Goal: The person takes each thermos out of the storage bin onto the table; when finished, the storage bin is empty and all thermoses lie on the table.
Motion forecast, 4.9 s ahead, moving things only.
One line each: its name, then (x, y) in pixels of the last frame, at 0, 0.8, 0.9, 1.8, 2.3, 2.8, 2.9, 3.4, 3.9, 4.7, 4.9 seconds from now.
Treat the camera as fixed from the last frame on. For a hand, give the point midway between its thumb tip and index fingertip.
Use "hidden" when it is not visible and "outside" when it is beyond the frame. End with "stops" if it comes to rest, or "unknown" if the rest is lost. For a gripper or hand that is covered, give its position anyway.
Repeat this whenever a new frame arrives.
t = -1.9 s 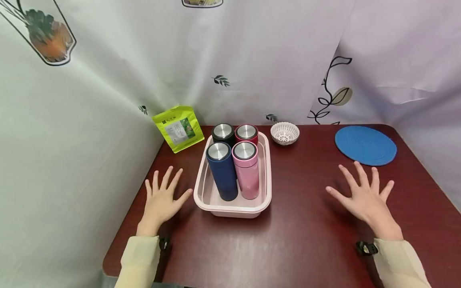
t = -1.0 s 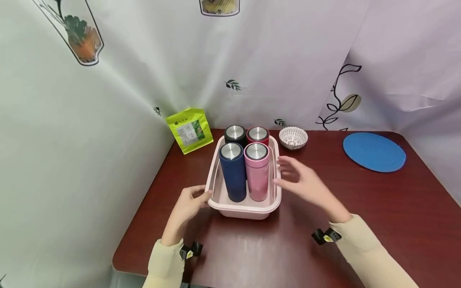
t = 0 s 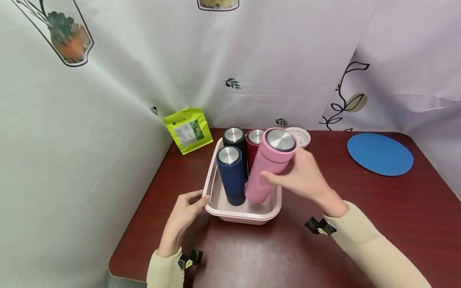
pink thermos: (269, 166) (313, 137) (310, 139) (304, 150) (305, 150) (313, 150) stops
red thermos: (253, 150) (253, 150) (253, 150) (253, 150) (253, 150) (253, 150) (253, 150) (253, 150) (271, 164) (274, 164) (280, 162)
right hand: (265, 158) (312, 129) (309, 132) (301, 143) (310, 135) (300, 137) (291, 140) (264, 148) (258, 149) stops

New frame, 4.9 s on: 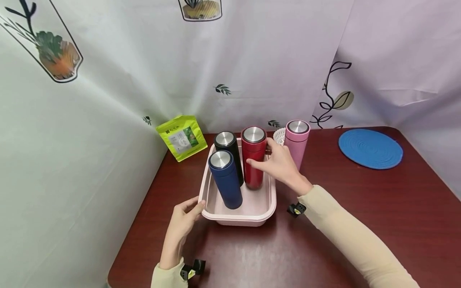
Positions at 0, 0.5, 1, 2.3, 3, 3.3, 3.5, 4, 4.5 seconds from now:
red thermos: (254, 158) (257, 151) (273, 143) (318, 148) (331, 153) stops
right hand: (250, 153) (254, 147) (273, 138) (321, 143) (336, 143) stops

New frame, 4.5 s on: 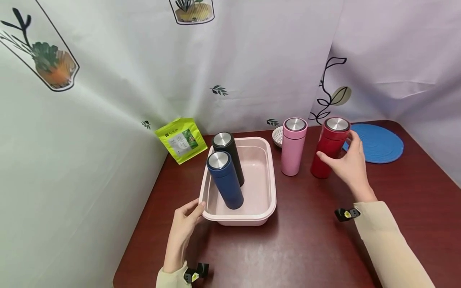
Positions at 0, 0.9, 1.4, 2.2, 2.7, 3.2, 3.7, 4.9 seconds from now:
blue thermos: (226, 181) (226, 181) (226, 181) (226, 181) (226, 181) (225, 179) (226, 180) (238, 174)
right hand: (335, 140) (329, 141) (286, 152) (242, 171) (230, 174) (225, 177) (221, 178) (232, 175)

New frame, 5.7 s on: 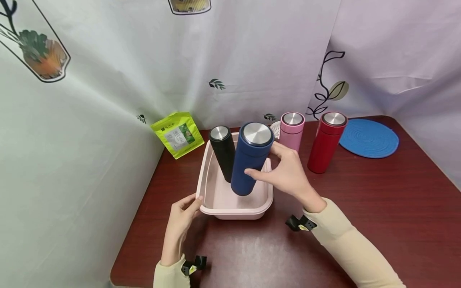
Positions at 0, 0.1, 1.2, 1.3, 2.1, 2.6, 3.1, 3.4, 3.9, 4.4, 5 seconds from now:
blue thermos: (249, 160) (253, 157) (308, 143) (314, 142) (326, 154) (337, 158) (354, 154) (361, 150) (365, 148) stops
right hand: (246, 159) (250, 157) (309, 146) (314, 147) (330, 159) (343, 161) (357, 154) (364, 150) (369, 149) (366, 143) (375, 147)

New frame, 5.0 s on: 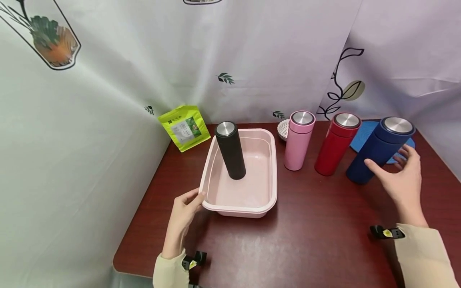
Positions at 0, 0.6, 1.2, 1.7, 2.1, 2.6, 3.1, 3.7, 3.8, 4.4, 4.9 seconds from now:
blue thermos: (378, 150) (366, 155) stops
black thermos: (231, 150) (231, 150) (231, 150) (231, 150) (231, 150) (231, 150) (231, 150) (231, 151) (234, 152) (237, 148) (251, 145)
right hand: (389, 152) (387, 159) (354, 153) (323, 148) (291, 145) (254, 141) (236, 143) (228, 146) (228, 147) (230, 148) (245, 145)

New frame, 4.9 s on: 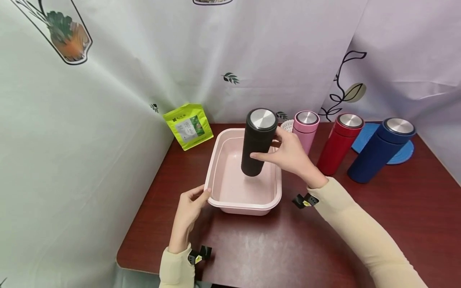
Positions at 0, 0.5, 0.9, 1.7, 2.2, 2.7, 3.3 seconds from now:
black thermos: (257, 143) (271, 139) (289, 137) (333, 138) (347, 151) (366, 158) (413, 157)
right hand: (252, 143) (267, 141) (285, 142) (330, 139) (347, 148) (367, 156) (410, 156)

